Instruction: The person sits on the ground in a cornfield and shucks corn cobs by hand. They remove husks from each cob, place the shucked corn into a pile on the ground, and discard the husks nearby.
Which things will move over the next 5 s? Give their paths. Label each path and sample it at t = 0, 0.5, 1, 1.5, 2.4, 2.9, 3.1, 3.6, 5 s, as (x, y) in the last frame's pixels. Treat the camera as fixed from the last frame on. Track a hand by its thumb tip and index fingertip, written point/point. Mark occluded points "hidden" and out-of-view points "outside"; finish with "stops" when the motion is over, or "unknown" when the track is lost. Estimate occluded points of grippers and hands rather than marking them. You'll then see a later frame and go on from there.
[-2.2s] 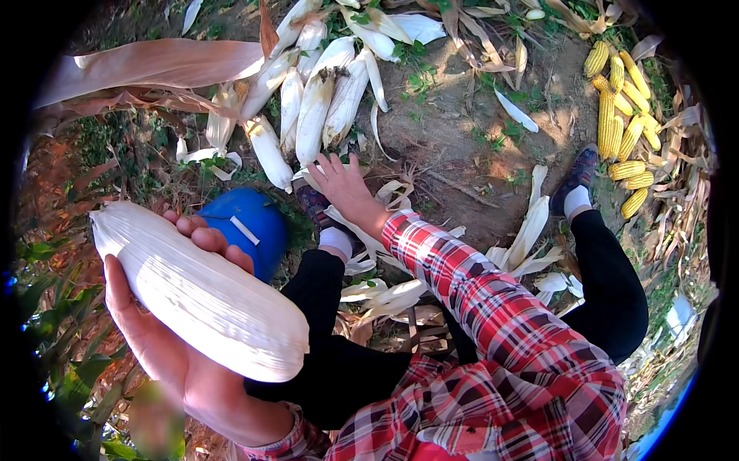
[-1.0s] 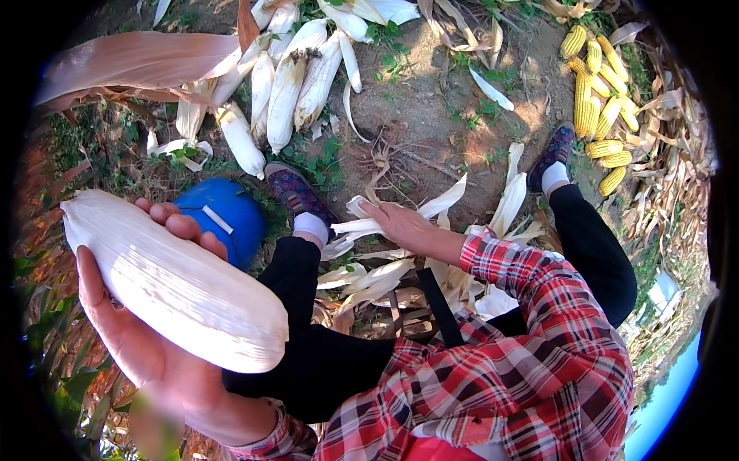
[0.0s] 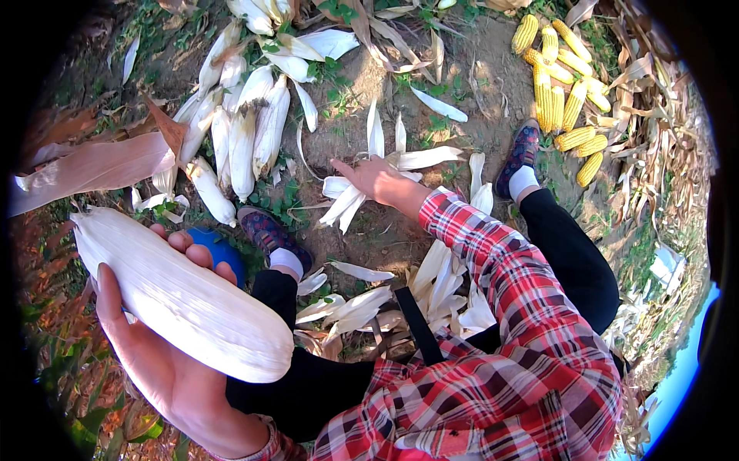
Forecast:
large ear of corn: (182, 294) (187, 292) (205, 291) (226, 234) (357, 161) (398, 152) (417, 156) (406, 162) (362, 114)
bunch of loose corn husks: (379, 175) (410, 111) (429, 229) (460, 309) (581, 304) (557, 329) (557, 344) hidden hidden
left hand: (103, 269)/(153, 225) (110, 272)/(160, 227) (119, 263)/(172, 210) (138, 198)/(195, 161) (344, 93)/(347, 97) (386, 85)/(383, 86) (398, 90)/(401, 84) (320, 109)/(383, 82) (331, 52)/(386, 78)
right hand: (356, 177)/(336, 157) (400, 119)/(402, 106) (430, 222)/(429, 219) (475, 296)/(466, 278) (480, 240)/(483, 237) (471, 331)/(472, 325) (504, 323)/(506, 317) (406, 254)/(445, 95) (497, 170)/(475, 189)

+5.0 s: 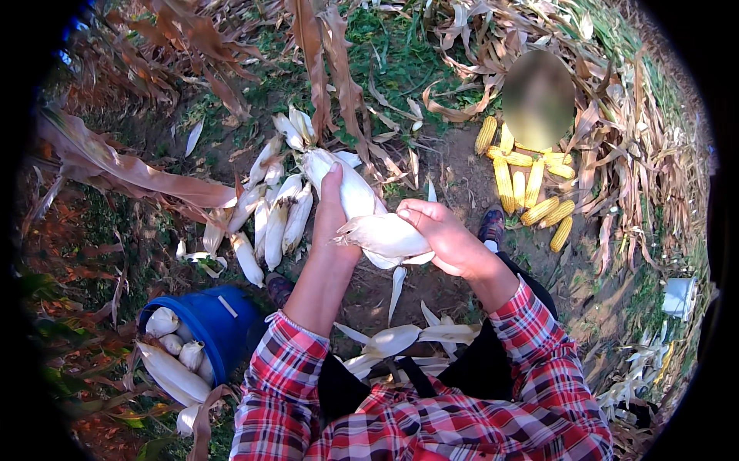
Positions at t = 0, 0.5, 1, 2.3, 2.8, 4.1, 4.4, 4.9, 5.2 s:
large ear of corn: (344, 194) (325, 216) (374, 238) (380, 230) (308, 196) (347, 229) (379, 213) (356, 228) (358, 202)
outer corn husk leaves: (387, 236) (410, 308) hidden hidden hidden hidden hidden hidden hidden
bunch of white corn husks: hidden hidden hidden hidden (367, 254) hidden hidden (433, 305) (405, 306)
left hand: (330, 165)/(357, 178) (311, 164)/(359, 189) (415, 236)/(402, 208) (404, 206)/(387, 184) (287, 163)/(296, 156) (315, 159)/(322, 174) (281, 152)/(291, 171) (344, 164)/(348, 167) (385, 179)/(381, 183)
right hand: (401, 211)/(392, 222) (407, 310)/(411, 294) (396, 204)/(390, 191) (420, 181)/(411, 182) (388, 274)/(392, 267) (380, 268)/(382, 232) (410, 248)/(417, 215) (383, 260)/(380, 228) (378, 249)/(371, 236)

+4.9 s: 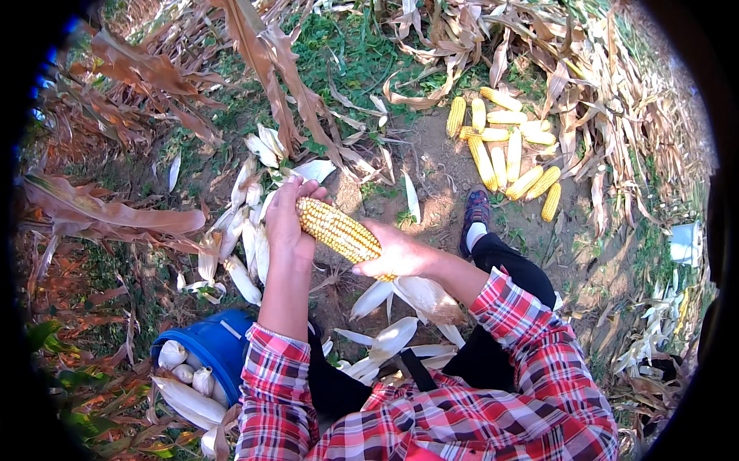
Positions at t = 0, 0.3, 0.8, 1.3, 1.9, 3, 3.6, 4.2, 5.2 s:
large ear of corn: (341, 233) (338, 208) (307, 219) (326, 238) (505, 140) (508, 121) stops
ear of corn: (209, 256) (209, 256) (209, 256) (209, 256) (209, 256) (209, 256) (224, 262) (337, 235) (320, 231)
bunch of white corn husks: (427, 297) (398, 303) (373, 302) (400, 282) hidden (375, 253) (375, 253) hidden hidden
long corn husk leaves: hidden hidden hidden hidden hidden hidden hidden (355, 306) (309, 292)
left hand: (305, 178)/(312, 179) (346, 185)/(345, 189) (323, 184)/(326, 190) (353, 209)/(349, 209) (405, 258)/(396, 238) (226, 246)/(215, 232) (223, 259)/(213, 245) (317, 228)/(309, 200) (284, 204)/(299, 199)
right hand: (359, 264)/(354, 232) (349, 255)/(344, 242) (349, 286)/(349, 273) (365, 328)/(347, 299) (490, 156)/(482, 160) (379, 256)/(378, 254) (381, 279)/(377, 262) (364, 282)/(361, 249) (356, 277)/(353, 263)

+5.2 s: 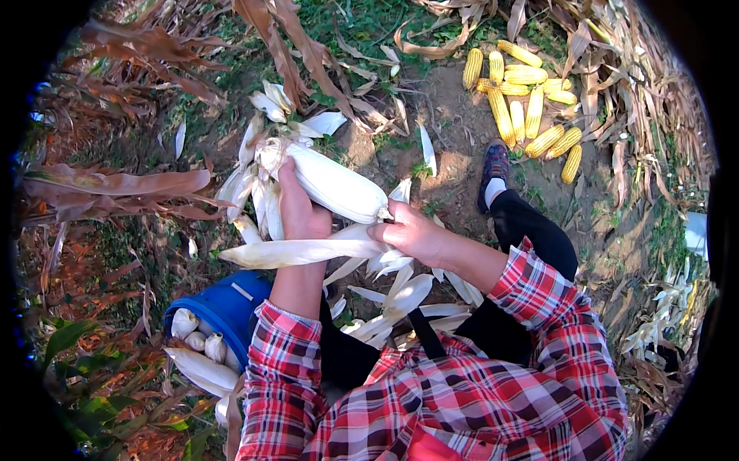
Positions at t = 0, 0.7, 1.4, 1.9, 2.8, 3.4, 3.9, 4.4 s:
ear of corn: (329, 184) (335, 192) (343, 160) (344, 167) (347, 164) (399, 189) (367, 184) (301, 163)
long corn husk leaves: (318, 250) (415, 254) hidden hidden hidden hidden hidden hidden
outer corn husk leaves: hidden hidden (370, 130) (305, 150) (389, 205) stops
left hand: (289, 157)/(305, 152) (300, 152)/(320, 148) (343, 158)/(363, 157) (338, 162)/(362, 161) (355, 188)/(359, 171) (417, 200)/(398, 182) (331, 164)/(371, 159) (278, 156)/(297, 151)
right hand: (368, 232)/(365, 218) (377, 236)/(373, 196) (396, 152)/(382, 150) (344, 202)/(350, 164) (412, 214)/(421, 184) (413, 126)/(398, 133) (382, 153)/(375, 149) (388, 277)/(392, 265)

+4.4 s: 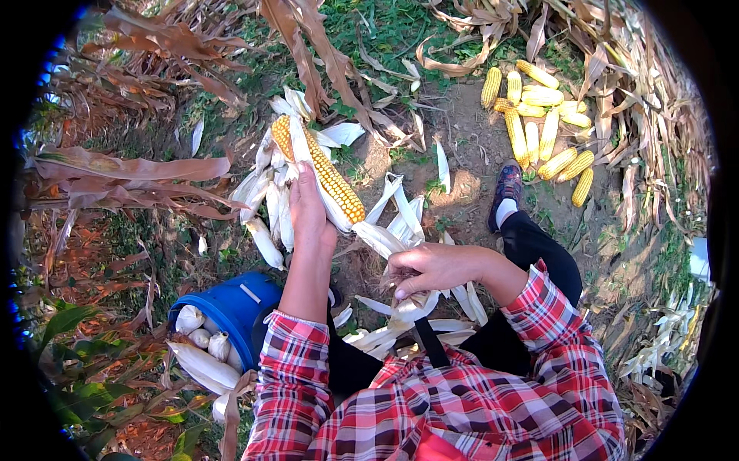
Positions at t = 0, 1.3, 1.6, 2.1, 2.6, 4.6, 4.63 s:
ear of corn: (320, 173) (438, 155) (429, 167) (376, 197) (407, 247) (398, 284) (401, 285)
bunch of white corn husks with silk: (387, 248) (316, 174) (324, 173) (264, 177) (344, 142) (372, 225) (372, 217)
left hand: (298, 165)/(316, 161) (292, 176)/(301, 175) (365, 179)/(388, 189) (337, 175)/(330, 171) (415, 206)/(410, 195) (434, 243)/(422, 217) (435, 242)/(424, 217)
right hand: (398, 291)/(403, 279) (438, 151)/(430, 146) (408, 185)/(415, 163) (415, 191)/(412, 188) (399, 188)/(401, 167) (398, 217)/(388, 200) (397, 212)/(389, 197)

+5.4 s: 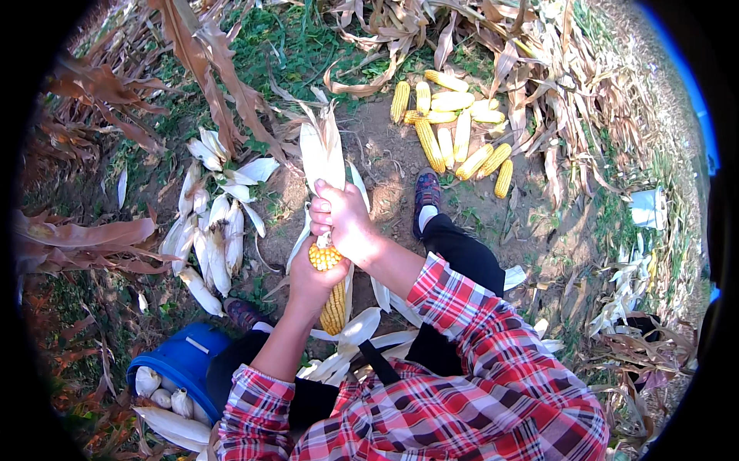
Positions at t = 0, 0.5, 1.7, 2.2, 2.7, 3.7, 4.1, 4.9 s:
ear of corn: (330, 288) (337, 283) (284, 262) (388, 182) (428, 76) (407, 64) stops
ear of corn in white husk: (202, 292) (202, 292) (202, 292) (202, 292) (202, 292) (202, 292) (198, 292) (315, 234)
bunch of white corn husks with silk: (323, 156) (314, 151) (308, 241) stops
left hand: (345, 261)/(332, 241) (329, 245)/(313, 237) (279, 212)/(285, 213) (273, 215)/(275, 211) (306, 234)/(312, 232) (232, 292)/(222, 291) (222, 304)/(214, 312) (318, 262)/(330, 249)
right hand: (316, 183)/(323, 192) (305, 182)/(314, 177) (315, 288)/(317, 256) (392, 165)/(385, 173) (395, 162)/(394, 160) (358, 288)/(343, 265) (355, 293)/(338, 271) (319, 190)/(295, 196)

